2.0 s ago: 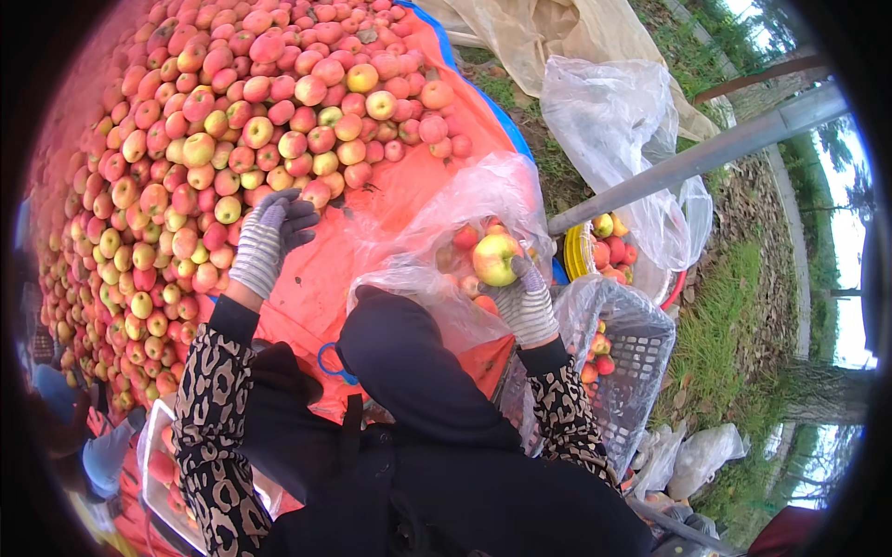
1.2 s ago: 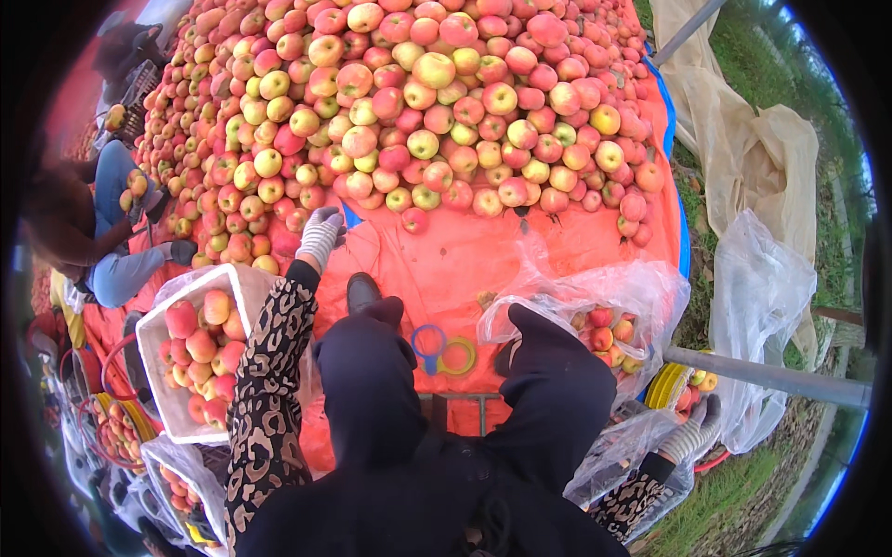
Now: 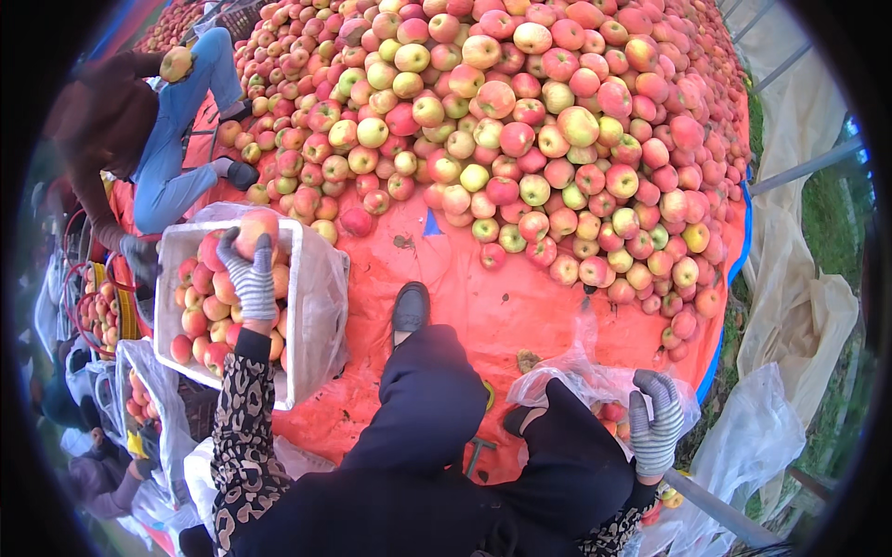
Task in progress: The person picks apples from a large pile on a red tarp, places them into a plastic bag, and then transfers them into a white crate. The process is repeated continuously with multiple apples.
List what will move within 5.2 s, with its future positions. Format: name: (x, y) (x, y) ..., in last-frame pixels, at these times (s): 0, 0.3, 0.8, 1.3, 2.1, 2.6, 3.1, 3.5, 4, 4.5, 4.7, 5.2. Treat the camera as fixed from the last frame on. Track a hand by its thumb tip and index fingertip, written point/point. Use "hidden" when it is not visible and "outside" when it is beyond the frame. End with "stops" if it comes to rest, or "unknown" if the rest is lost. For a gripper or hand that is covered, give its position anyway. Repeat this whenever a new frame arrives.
orange-red apple: (255, 233) (224, 281) stops
large red apple: (357, 221) (357, 221) (351, 228) (345, 235) (258, 292) stops
yellow-pink apple with stem: (323, 233) (323, 233) (323, 233) (323, 233) (323, 233) (349, 224) (375, 236) (424, 258) (426, 303) (267, 326) (286, 325) (286, 325)
left hand: (267, 237)/(241, 228) (236, 286)/(207, 271) (378, 230)/(355, 202) (310, 228)/(338, 224) (355, 219)/(321, 214) (365, 230)/(332, 219) (352, 221)/(389, 213) (398, 235)/(434, 232) (399, 274)/(440, 271) (299, 328)/(271, 299) (293, 357)/(268, 330) (443, 244)/(429, 212)
right hand: (636, 398)/(641, 380) (636, 395)/(640, 377) (625, 391)/(626, 371) (625, 382)/(624, 366) (621, 387)/(620, 369) (618, 379)/(614, 361) (614, 382)/(614, 363) (521, 337)/(531, 293) (494, 290)/(501, 280) (544, 327)/(547, 314) (538, 344)/(541, 325) (553, 358)/(557, 343)

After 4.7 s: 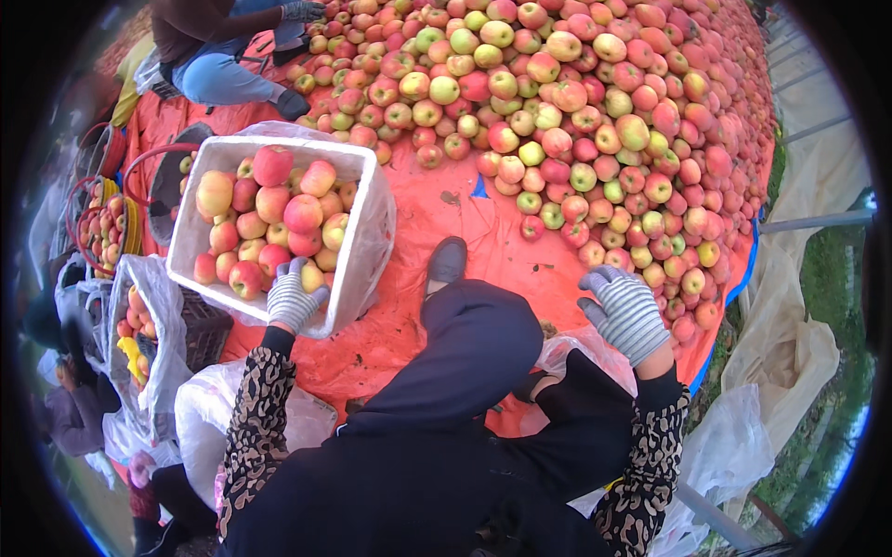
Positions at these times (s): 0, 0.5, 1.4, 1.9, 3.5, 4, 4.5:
pale yellow apple: hidden hidden (593, 273) (589, 282) (640, 301) (640, 309) (653, 375)
large orange-pink apple: (429, 156) (429, 156) (429, 156) hidden (654, 331) (633, 327) (629, 368)
small red apple: (531, 227) (531, 227) (531, 227) (531, 227) hidden (591, 258) (659, 421)
left hand: (326, 286)/(304, 256) (501, 203)/(493, 172) (554, 226)/(570, 217) (437, 174)/(423, 151) (526, 249)/(531, 218) (594, 250)/(594, 251) (645, 410)/(682, 395)
right hand: (589, 303)/(593, 288) (600, 318)/(605, 306) (615, 269)/(583, 265) (597, 283)/(581, 275) (690, 333)/(665, 290) (684, 355)/(666, 304) (659, 426)/(665, 383)

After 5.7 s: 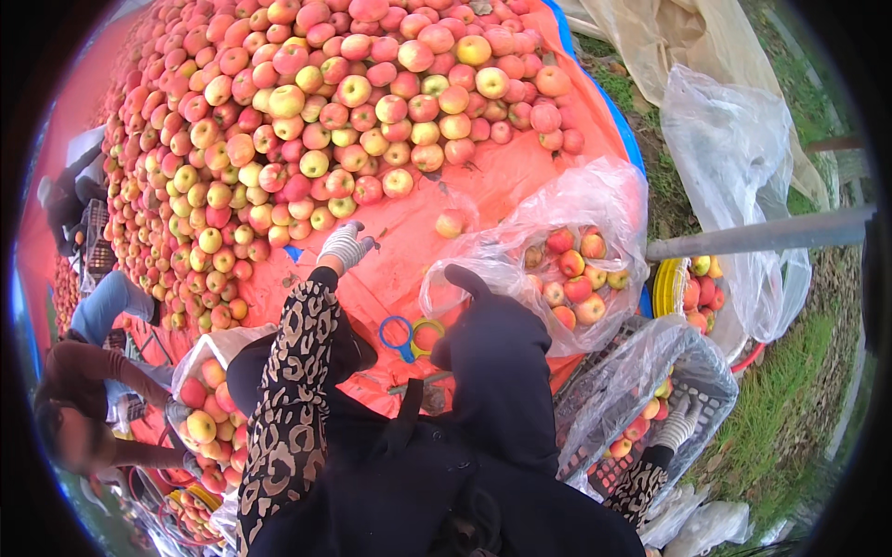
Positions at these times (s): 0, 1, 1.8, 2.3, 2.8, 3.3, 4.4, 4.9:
yellow and red apple: (399, 182) (379, 207) (477, 237) (488, 220) (487, 213) (490, 211) (579, 220) (691, 267)
red-orange streaked apple: (428, 156) (428, 156) (416, 190) (419, 208) (414, 215) (411, 234) (524, 221) (698, 302)
left hand: (371, 241)/(356, 225) (349, 193)/(386, 196) (421, 207)/(411, 174) (395, 199)/(415, 192) (438, 254)/(405, 184) (441, 275)/(394, 199) (466, 222)/(478, 176) (389, 225)/(400, 210)
right hand: (681, 397)/(685, 392) (474, 247)/(469, 236) (483, 220)/(476, 224) (501, 201)/(474, 208) (509, 196)/(467, 200) (521, 196)/(462, 198) (594, 232)/(556, 196) (715, 303)/(702, 282)

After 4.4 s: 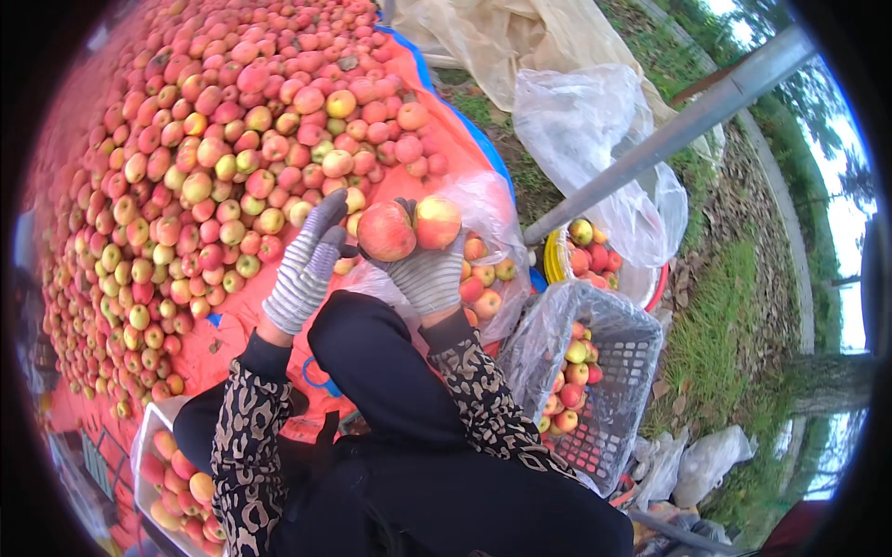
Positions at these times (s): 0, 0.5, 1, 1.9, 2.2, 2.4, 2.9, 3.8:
yellow and red apple: (436, 221) (572, 241) (545, 243) hidden hidden hidden hidden hidden
red-orange streaked apple: (386, 231) (587, 267) hidden hidden hidden hidden hidden hidden
yellow and orange apple: hidden hidden hidden (256, 292) (271, 282) (267, 274) (253, 266) (169, 291)
yellow apple with pink blush: hidden hidden hidden (341, 270) (323, 261) (294, 255) (298, 264) (538, 250)
left hand: (331, 233)/(336, 198) (281, 266)/(289, 254) (322, 244)/(328, 230) (247, 289)/(257, 285) (257, 283)/(283, 274) (250, 278)/(280, 260) (234, 274)/(270, 253) (154, 299)/(179, 275)
right hand: (444, 222)/(407, 203) (601, 262)/(584, 250) (560, 248)/(546, 239) (344, 278)/(340, 253) (331, 246)/(324, 256) (303, 244)/(296, 247) (316, 235)/(292, 260) (557, 262)/(537, 243)

